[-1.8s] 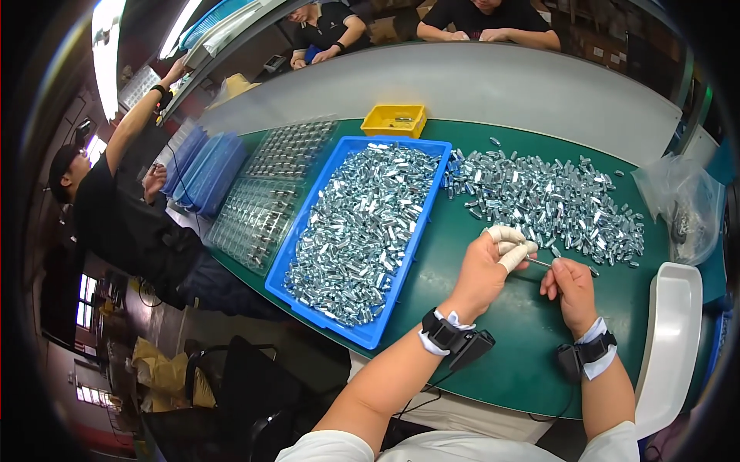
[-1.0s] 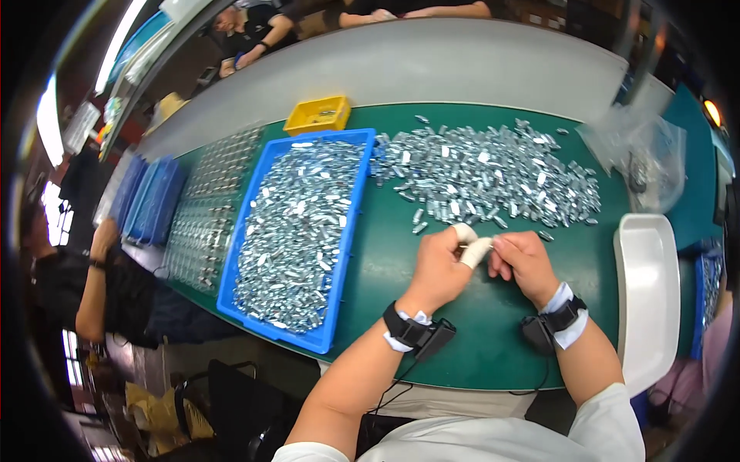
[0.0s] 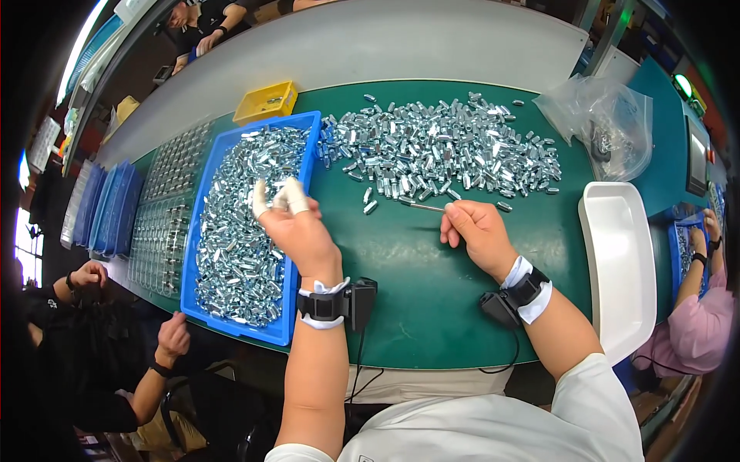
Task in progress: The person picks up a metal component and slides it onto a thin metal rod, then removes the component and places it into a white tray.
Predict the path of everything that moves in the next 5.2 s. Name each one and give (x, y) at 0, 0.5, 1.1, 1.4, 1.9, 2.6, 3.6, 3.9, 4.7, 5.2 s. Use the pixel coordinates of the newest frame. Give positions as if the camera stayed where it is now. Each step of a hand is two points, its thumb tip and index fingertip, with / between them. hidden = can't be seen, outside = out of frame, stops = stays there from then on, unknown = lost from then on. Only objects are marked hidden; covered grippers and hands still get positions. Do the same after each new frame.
thin metal rod: (449, 211) (448, 214) (436, 229) (441, 227) (459, 205) (454, 211) (452, 212) (443, 214) (451, 210) (452, 211)
small silver metal component: (370, 208) (374, 203) (418, 226) (421, 230) hidden hidden hidden hidden hidden hidden
small silver metal component: (368, 195) (368, 195) (368, 195) (368, 195) (368, 195) (401, 205) (421, 212) (417, 219) hidden hidden
left hand: (302, 180)/(296, 175) (377, 209)/(373, 194) (427, 229)/(426, 228) (435, 232)/(429, 230) (330, 172)/(331, 170) (396, 196)/(394, 186) (445, 212)/(437, 221) (432, 213)/(429, 222) (403, 212)/(404, 199) (396, 210)/(395, 200)
right hand: (451, 207)/(446, 233) (449, 209)/(443, 234) (438, 222)/(439, 245) (441, 227)/(445, 251) (460, 200)/(454, 227) (454, 207)/(450, 233) (452, 207)/(452, 239) (446, 213)/(446, 242) (452, 205)/(447, 232) (452, 207)/(447, 232)

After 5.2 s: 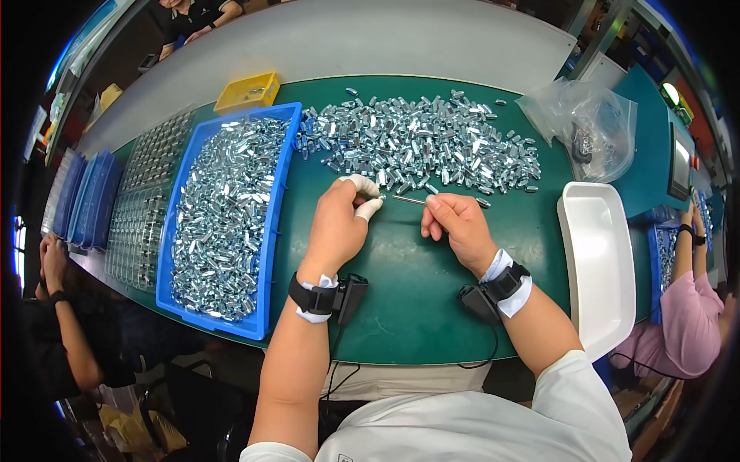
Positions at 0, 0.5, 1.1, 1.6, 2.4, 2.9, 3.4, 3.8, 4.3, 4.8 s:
thin metal rod: (431, 204) (425, 206) (419, 215) (438, 197) (428, 205) (424, 198) (421, 215) (424, 212) stops
small silver metal component: (379, 196) (377, 200) (397, 215) (314, 168) hidden hidden hidden hidden hidden hidden
small silver metal component: hidden hidden hidden hidden (353, 182) (374, 185) (394, 210) (400, 215) (395, 212) (371, 195)
left hand: (374, 203)/(374, 193) (381, 203)/(382, 195) (414, 216)/(407, 217) (321, 169)/(323, 170) (353, 185)/(342, 175) (366, 183)/(368, 176) (400, 211)/(398, 212) (414, 211)/(410, 218) (412, 212)/(410, 211) (371, 186)/(376, 193)
right hand: (431, 200)/(426, 225) (427, 203)/(424, 229) (420, 213)/(422, 239) (435, 195)/(427, 221) (428, 198)/(421, 223) (428, 196)/(422, 221) (422, 209)/(421, 234) stops

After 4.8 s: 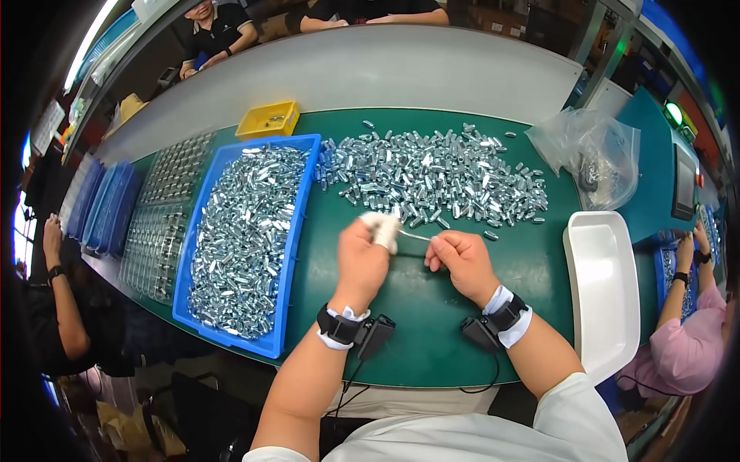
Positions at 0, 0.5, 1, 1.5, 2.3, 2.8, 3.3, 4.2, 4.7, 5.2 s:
thin metal rod: (434, 240) (444, 233) (439, 240) (441, 236) (436, 243) (436, 247) (454, 230) (441, 236) (439, 239) (438, 250)
small silver metal component: hidden hidden (374, 223) (392, 222) (402, 239) (416, 242) (358, 202) hidden hidden hidden
small silver metal component: hidden hidden hidden hidden hidden hidden hidden (389, 219) (403, 229) (412, 250)
left hand: (388, 219)/(392, 226) (365, 208)/(357, 200) (376, 227)/(371, 219) (392, 228)/(391, 224) (406, 236)/(410, 235) (427, 244)/(424, 240) (356, 206)/(356, 203) (392, 228)/(390, 219) (409, 230)/(406, 224) (434, 250)/(422, 255)
right hand: (438, 238)/(433, 260) (443, 231)/(435, 252) (440, 235)/(432, 255) (442, 231)/(434, 253) (435, 241)/(431, 262) (437, 241)/(435, 265) (450, 228)/(443, 252) (444, 232)/(435, 254) (439, 238)/(434, 260) (436, 244)/(437, 270)

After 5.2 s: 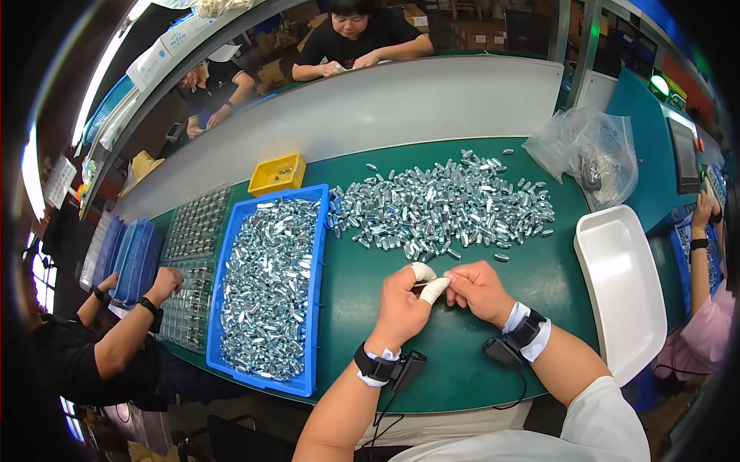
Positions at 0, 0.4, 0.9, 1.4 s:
thin metal rod: (450, 280) (452, 275) (462, 258) (465, 255)
small silver metal component: (425, 283) (426, 276) (343, 245) hidden
left hand: (445, 280)/(436, 286) (443, 275)/(438, 280) (340, 251)/(341, 246) (407, 252)/(399, 241)
right hand: (447, 274)/(451, 298) (450, 270)/(450, 295) (459, 257)/(456, 281) (463, 253)/(460, 275)

